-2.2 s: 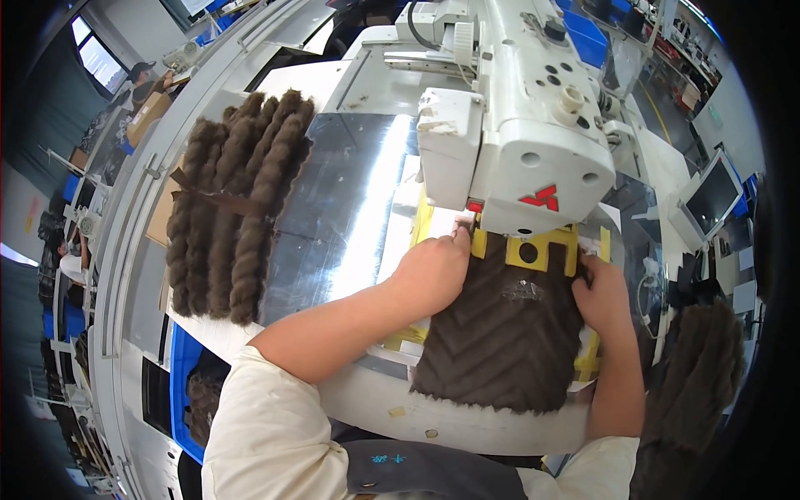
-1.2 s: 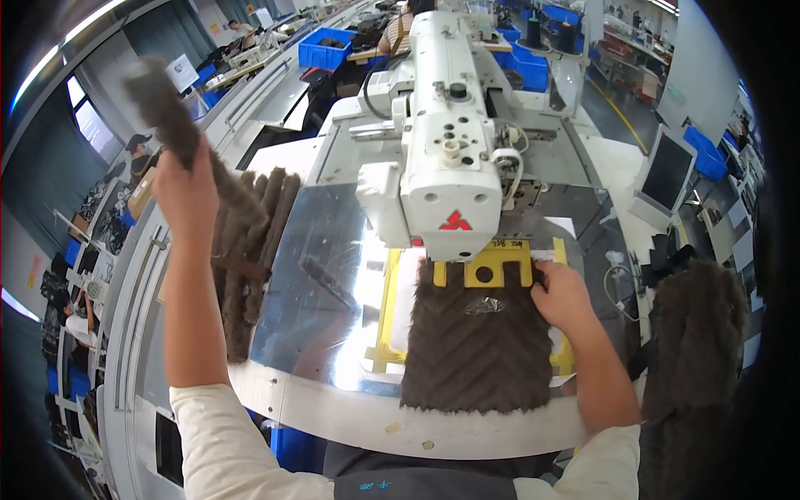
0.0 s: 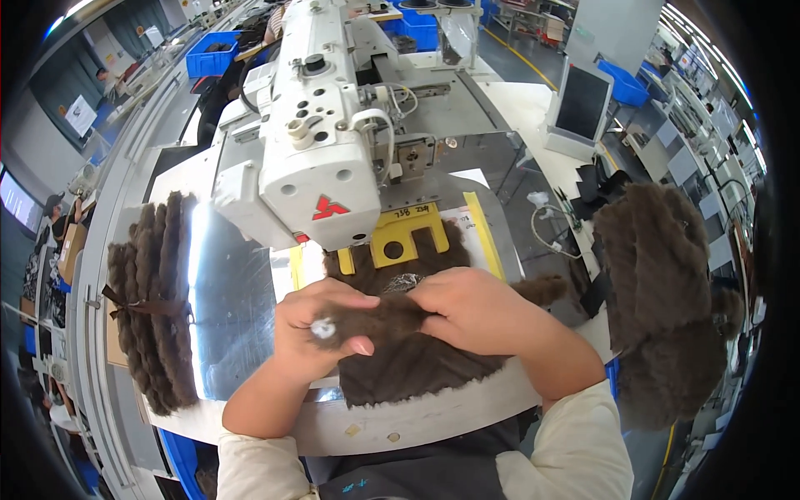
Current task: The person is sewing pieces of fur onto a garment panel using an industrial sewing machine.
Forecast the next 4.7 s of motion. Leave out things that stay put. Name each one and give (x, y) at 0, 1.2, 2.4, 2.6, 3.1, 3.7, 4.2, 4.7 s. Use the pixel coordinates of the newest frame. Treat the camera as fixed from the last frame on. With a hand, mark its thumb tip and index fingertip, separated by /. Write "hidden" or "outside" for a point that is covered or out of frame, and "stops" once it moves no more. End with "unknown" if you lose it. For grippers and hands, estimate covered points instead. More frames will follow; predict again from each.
brown fur strip: (431, 310) (464, 323) (447, 315) (444, 314) (438, 311) (439, 313) (427, 301) (418, 290)
left hand: (381, 345)/(368, 305) (393, 359)/(410, 341) (373, 286)/(365, 278) (362, 299)/(365, 275) (355, 295)/(365, 271) (345, 292)/(356, 273) (356, 286)/(361, 276) (364, 288)/(366, 279)
right hand: (423, 329)/(415, 311) (421, 363)/(406, 348) (371, 269)/(383, 263) (369, 259)/(371, 251) (368, 249)/(372, 233) (375, 244)/(379, 235) (393, 255)/(388, 252) (403, 266)/(385, 264)

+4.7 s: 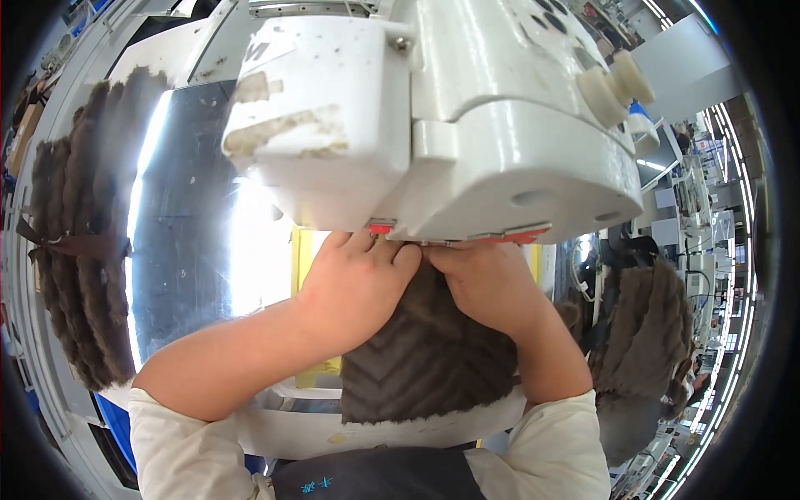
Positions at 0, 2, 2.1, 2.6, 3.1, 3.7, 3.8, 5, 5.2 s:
brown chevron fur panel: (429, 335) (429, 335) (429, 335) (447, 336) (437, 327) (434, 325) (434, 328) (418, 330) (418, 332)
brown fur strip: (462, 300) (475, 309) (475, 315) (477, 313) (466, 301) (457, 309) (455, 311) (438, 322) (439, 323)
left hand: (390, 274)/(396, 263) (387, 317)/(411, 271) (386, 312)/(409, 271) (385, 313)/(408, 256) (381, 297)/(401, 236) (353, 283)/(371, 219) (353, 280)/(366, 220) (344, 290)/(369, 234) (346, 299)/(370, 241)
right hand: (450, 263)/(425, 250) (451, 253)/(426, 246) (450, 248)/(425, 241) (449, 233)/(420, 231) (436, 215)/(412, 212) (441, 265)/(400, 241) (436, 266)/(394, 240) (405, 286)/(381, 260) (403, 289)/(386, 278)

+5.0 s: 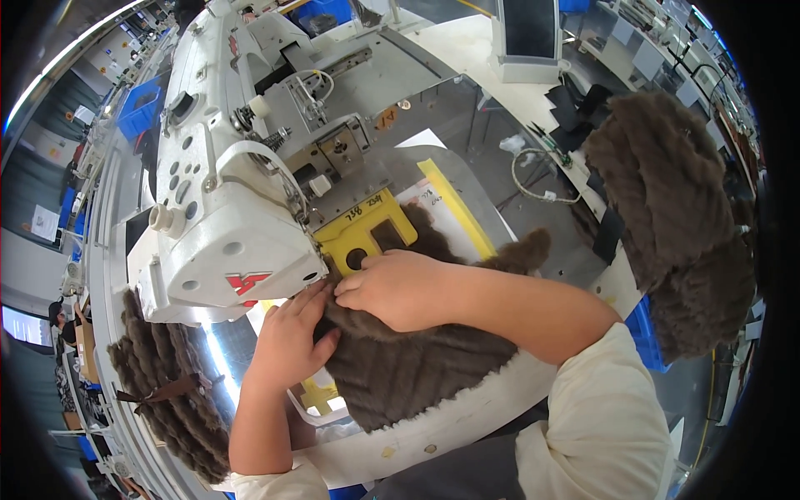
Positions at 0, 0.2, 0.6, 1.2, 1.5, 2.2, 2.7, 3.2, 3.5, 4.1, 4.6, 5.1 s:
brown chevron fur panel: (406, 335) (408, 336) (412, 333) (412, 334) (353, 357) stops
brown fur strip: (425, 319) (427, 319) (434, 306) (440, 268) (463, 272) (335, 386) (251, 411) (256, 433) (277, 441) (315, 431) (336, 430) (343, 419)
left hand: (334, 334)/(326, 287) (339, 340)/(330, 291) (345, 335)/(332, 288) (354, 334)/(323, 290) (380, 330)/(350, 288) (295, 384)/(273, 375) (254, 440)/(235, 420) outside/(227, 488) outside outside/(314, 497) (358, 455)/(354, 436) (368, 450)/(358, 429)
right hand: (371, 308)/(346, 300) (370, 311)/(359, 309) (367, 316)/(358, 302) (399, 303)/(400, 302) (407, 304)/(405, 292) (422, 400)/(380, 369) (412, 364)/(374, 329) (414, 371)/(377, 344) (356, 458)/(360, 442) (329, 478)/(331, 484) (366, 491)/(385, 491) (402, 495)/(438, 490)

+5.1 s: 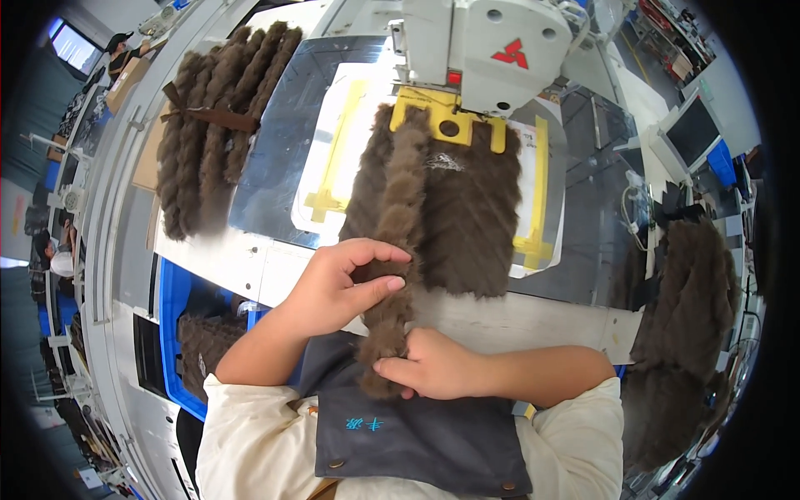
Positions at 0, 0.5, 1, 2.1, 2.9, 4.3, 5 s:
brown fur strip: (396, 244) (409, 218) (432, 195) (449, 198) (437, 231) (446, 229) (447, 233)
left hand: (399, 286)/(405, 261) (462, 305)/(461, 272) (490, 247)/(482, 225) (488, 228)/(489, 214) (455, 172)/(477, 162) (454, 165)/(461, 159) (454, 163)/(461, 158)
right hand: (373, 364)/(399, 385) (502, 302)/(520, 303) (531, 237)/(553, 233) (505, 216)/(522, 201) (476, 149)/(481, 145) (497, 135)/(500, 131) (497, 132)/(499, 126)

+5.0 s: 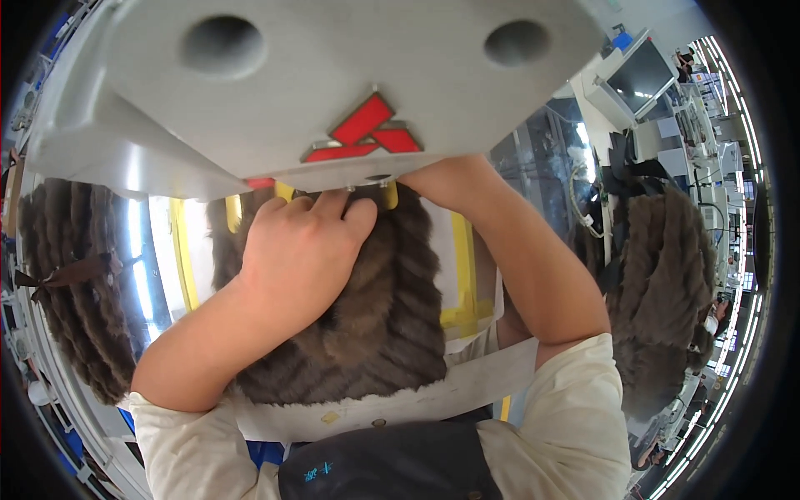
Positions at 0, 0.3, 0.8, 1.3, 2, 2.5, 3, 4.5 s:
brown chevron fur panel: (340, 304) (340, 304) (340, 304) (340, 304) (340, 304) (340, 304) (340, 304) (317, 289)
brown fur strip: (352, 335) (347, 331) (352, 331) (348, 330) (362, 333) (344, 316) (351, 307) (310, 318)
left hand: (331, 234)/(338, 225) (339, 234)/(345, 220) (342, 236)/(341, 225) (341, 239)/(347, 223) (360, 272)/(378, 228) (372, 273)/(379, 226) (366, 256)/(372, 207) (312, 240)/(326, 210)
right hand: (380, 160)/(381, 143) (407, 209)/(389, 200) (403, 217)/(387, 207) (401, 213)/(383, 204) (419, 190)/(389, 181) (424, 180)/(395, 176) (428, 166)/(413, 154) (392, 218)/(358, 200)

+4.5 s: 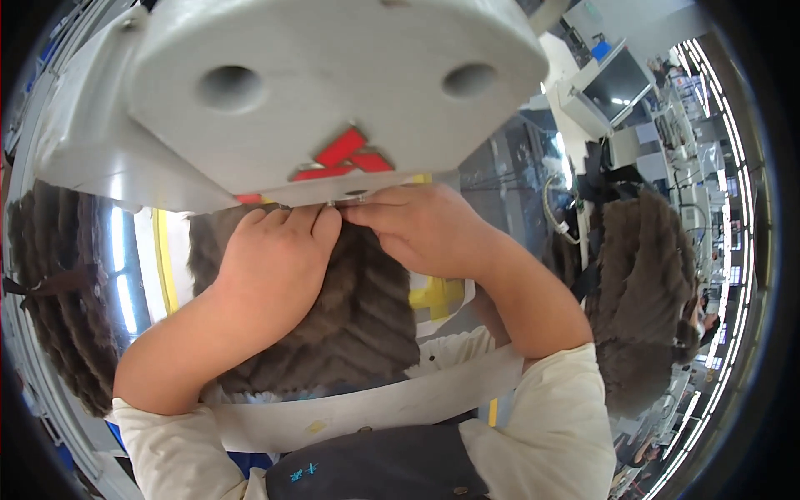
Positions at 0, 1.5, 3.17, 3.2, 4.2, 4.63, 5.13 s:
brown chevron fur panel: (312, 300) (317, 312) (387, 318) (386, 323) (392, 335) (645, 294) (622, 254)
brown fur strip: (306, 327) (321, 350) (394, 363) (393, 370) (409, 356) (610, 319) hidden
left hand: (307, 252)/(320, 224) (308, 295)/(326, 252) (366, 387)/(357, 348) (367, 394)/(360, 358) (346, 367)/(368, 362) (380, 359)/(399, 342) (370, 324)/(380, 302)
right hand: (383, 231)/(351, 214) (384, 257)/(369, 249) (429, 363)/(443, 331) (433, 373)/(443, 338) (453, 291)/(445, 277) (685, 263)/(688, 231) (661, 226)/(655, 236)

